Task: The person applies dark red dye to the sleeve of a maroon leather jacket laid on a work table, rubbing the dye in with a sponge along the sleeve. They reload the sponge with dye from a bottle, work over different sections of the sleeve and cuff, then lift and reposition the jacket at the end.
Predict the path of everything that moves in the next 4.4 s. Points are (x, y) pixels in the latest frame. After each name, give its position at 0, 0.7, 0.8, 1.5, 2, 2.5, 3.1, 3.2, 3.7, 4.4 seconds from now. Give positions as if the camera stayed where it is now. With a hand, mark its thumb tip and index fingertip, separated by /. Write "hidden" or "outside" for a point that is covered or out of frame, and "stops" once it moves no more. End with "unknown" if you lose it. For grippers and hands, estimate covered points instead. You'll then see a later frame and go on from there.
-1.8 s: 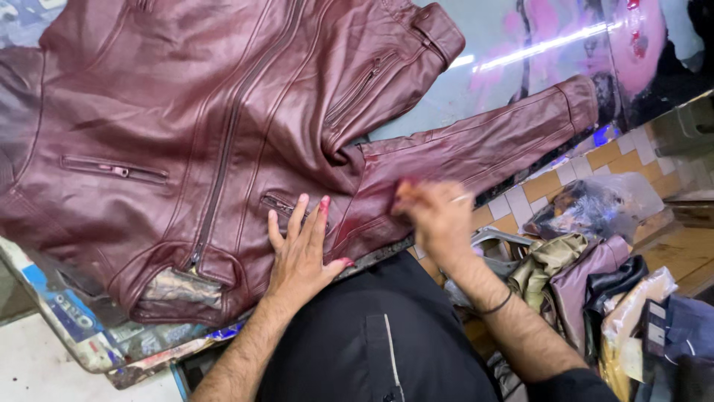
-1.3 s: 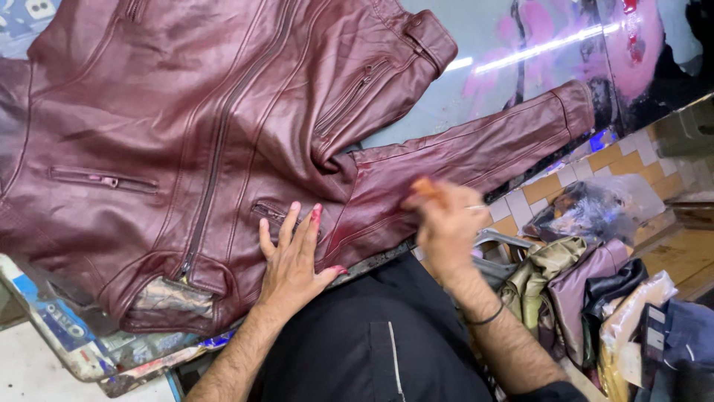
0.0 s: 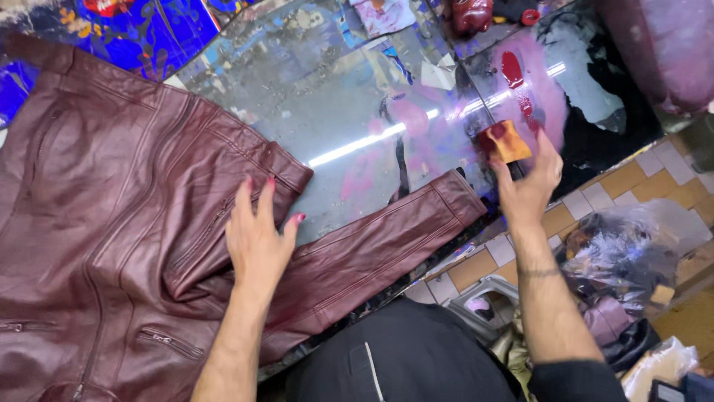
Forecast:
maroon leather jacket: (151, 246) (152, 230) (152, 231) (147, 237) (155, 231) (153, 230) (164, 227) (162, 227) (165, 227) (166, 239)
left hand: (295, 218)/(265, 182) (67, 111)/outside (62, 100)/outside (415, 206)/(400, 159) (405, 229)/(418, 214) (412, 189)/(411, 171) (423, 208)/(416, 172) (419, 195)/(404, 161) (409, 192)/(408, 173) (448, 205)/(432, 172)
right hand: (497, 165)/(536, 136) (428, 155)/(439, 125) (433, 153)/(441, 124) (451, 210)/(447, 168) (490, 194)/(472, 164) (488, 194)/(490, 151) (477, 203)/(468, 156) (474, 203)/(467, 157) (460, 192)/(471, 156) (485, 177)/(496, 138)

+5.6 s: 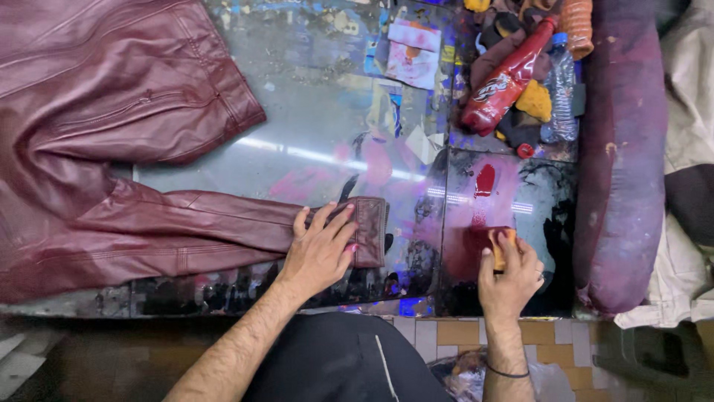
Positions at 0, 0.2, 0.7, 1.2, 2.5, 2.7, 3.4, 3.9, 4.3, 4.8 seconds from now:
maroon leather jacket: (78, 145) (74, 145) (78, 142) (72, 141) (60, 143) stops
dye-stained orange sponge: (498, 246) (492, 244) (428, 229) (403, 218) (374, 206) (382, 222) (374, 229) (365, 215) (373, 215) (363, 223)
left hand: (352, 251)/(352, 225) (363, 253)/(358, 228) (369, 268)/(369, 241) (372, 268)/(374, 246) (370, 265)/(354, 237) (357, 256)/(354, 236) (349, 253)/(350, 233) (346, 253)/(347, 232) stops
right hand: (478, 254)/(489, 240) (472, 250)/(483, 238) (448, 237)/(443, 215) (411, 234)/(412, 219) (389, 223)/(371, 213) (395, 236)/(374, 226) (386, 237)/(380, 227) (384, 225)/(371, 215) (384, 228)/(368, 220) (379, 235)/(371, 222)

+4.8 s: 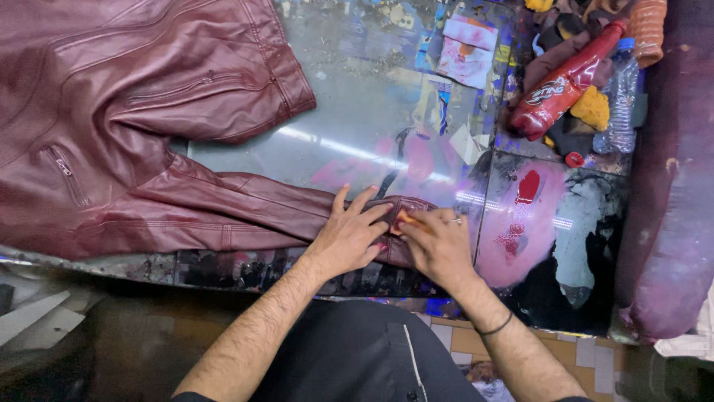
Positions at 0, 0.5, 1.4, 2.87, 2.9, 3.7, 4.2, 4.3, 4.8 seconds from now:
maroon leather jacket: (129, 115) (125, 117) (143, 116) (139, 104) (139, 104) (137, 104) (134, 104) stops
dye-stained orange sponge: (402, 219) (395, 222) (416, 269) (420, 214) (426, 213) (441, 222) (421, 217) (424, 223) (440, 233)
left hand: (377, 250)/(382, 229) (374, 252)/(381, 230) (371, 265)/(381, 238) (363, 266)/(367, 242) (362, 266)/(367, 242) (361, 265)/(368, 240) (364, 265)/(376, 239) stops
right hand: (416, 232)/(410, 219) (414, 234)/(401, 222) (416, 284)/(410, 272) (410, 226)/(410, 219) (414, 226)/(416, 218) (422, 232)/(425, 223) (413, 233)/(410, 218) (418, 241)/(414, 227) (420, 243)/(421, 233)

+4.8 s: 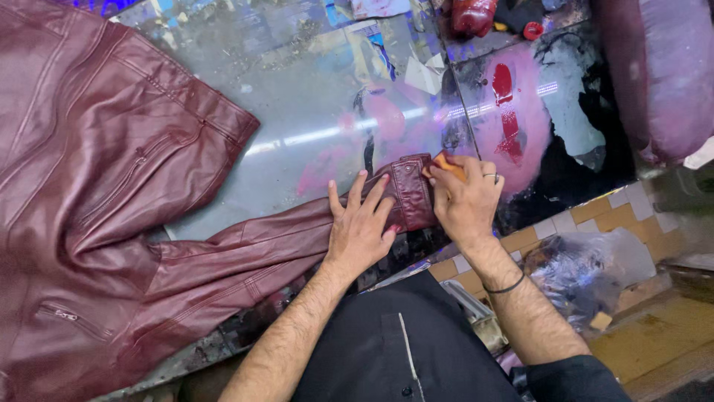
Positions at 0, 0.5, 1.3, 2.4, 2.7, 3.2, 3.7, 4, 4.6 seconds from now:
maroon leather jacket: (95, 214) (95, 214) (100, 214) (103, 209) (89, 210) (88, 209) (88, 214) (137, 197) (141, 200)
dye-stained orange sponge: (444, 165) (417, 153) (407, 190) (519, 163) (519, 163) (519, 163) (511, 159) (535, 147) (529, 131)
left hand: (392, 232)/(390, 203) (394, 230)/(389, 201) (391, 231)/(386, 203) (391, 219)/(387, 204) (376, 183)/(367, 174) (380, 184)/(376, 166) (400, 202)/(388, 179) (401, 206)/(391, 186) (411, 217)/(404, 205)
right hand: (430, 184)/(426, 175) (424, 167)/(416, 159) (430, 203)/(415, 197) (449, 235)/(466, 192) (430, 227)/(455, 165) (422, 230)/(440, 178) (490, 182)/(508, 152) (520, 157)/(530, 138) (517, 146)/(521, 131)

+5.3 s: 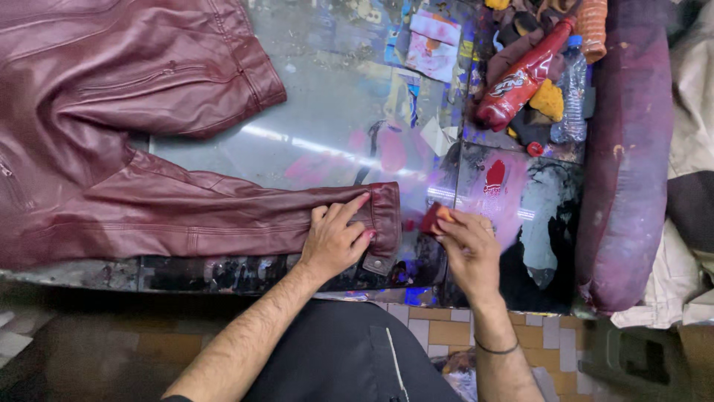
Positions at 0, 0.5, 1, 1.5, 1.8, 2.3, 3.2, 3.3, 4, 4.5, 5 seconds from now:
maroon leather jacket: (89, 121) (73, 119) (76, 118) (78, 117) (77, 118) (77, 116) (77, 107) (78, 108) (86, 96) (93, 103) (93, 98)
dye-stained orange sponge: (436, 219) (391, 220) (405, 197) (405, 170) (409, 189) (376, 214) (386, 241) (400, 233) (384, 187) (421, 234) (373, 252)
left hand: (369, 237)/(360, 231) (369, 241)/(365, 224) (368, 243)/(364, 228) (369, 240)/(363, 227) (367, 240)/(362, 229) (362, 241)/(357, 228) (362, 242)/(356, 229) (361, 244)/(356, 231) (357, 246)/(350, 236) (356, 256)/(360, 242) (349, 245)/(348, 235)
right hand: (442, 238)/(442, 225) (400, 221)/(384, 211) (415, 221)/(400, 209) (410, 189)/(403, 179) (413, 211)/(401, 200) (393, 222)/(378, 211) (406, 247)/(389, 239) (411, 244)/(397, 235) (393, 202)/(387, 192) (413, 253)/(416, 241) (386, 268)/(381, 255)

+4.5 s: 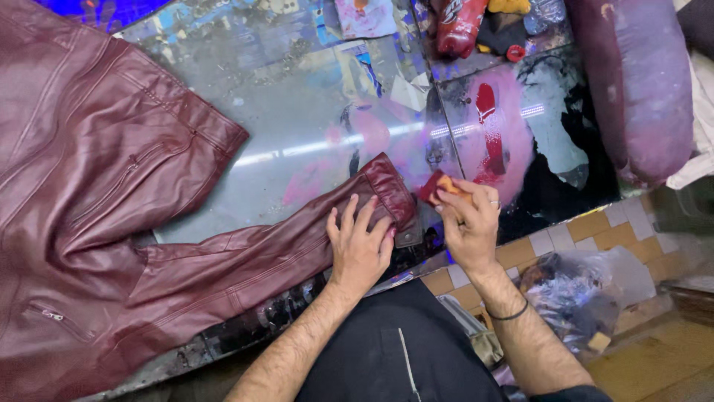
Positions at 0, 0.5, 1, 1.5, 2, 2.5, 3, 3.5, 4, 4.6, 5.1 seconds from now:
maroon leather jacket: (91, 218) (89, 213) (82, 213) (74, 213) (70, 205) (96, 208) (86, 216) (93, 214) (90, 215) stops
dye-stained orange sponge: (438, 188) (400, 224) (390, 215) (409, 199) (389, 181) (490, 175) (494, 170) (397, 232) (418, 215) (403, 219) (406, 221)
left hand: (388, 235)/(386, 220) (377, 227)/(371, 218) (373, 225)/(371, 211) (373, 226)/(369, 212) (365, 236)/(364, 219) (373, 239)/(377, 223) (372, 244)/(383, 230) (372, 243)/(378, 225) (377, 243)/(383, 221) stops
right hand: (440, 208)/(437, 196) (420, 233)/(410, 224) (404, 225)/(390, 223) (420, 221)/(405, 212) (395, 200)/(384, 191) (490, 176)/(491, 168) (496, 181)/(493, 170) (418, 242)/(407, 232) (420, 235)/(410, 222) (417, 239)/(403, 225) (412, 237)/(399, 225)

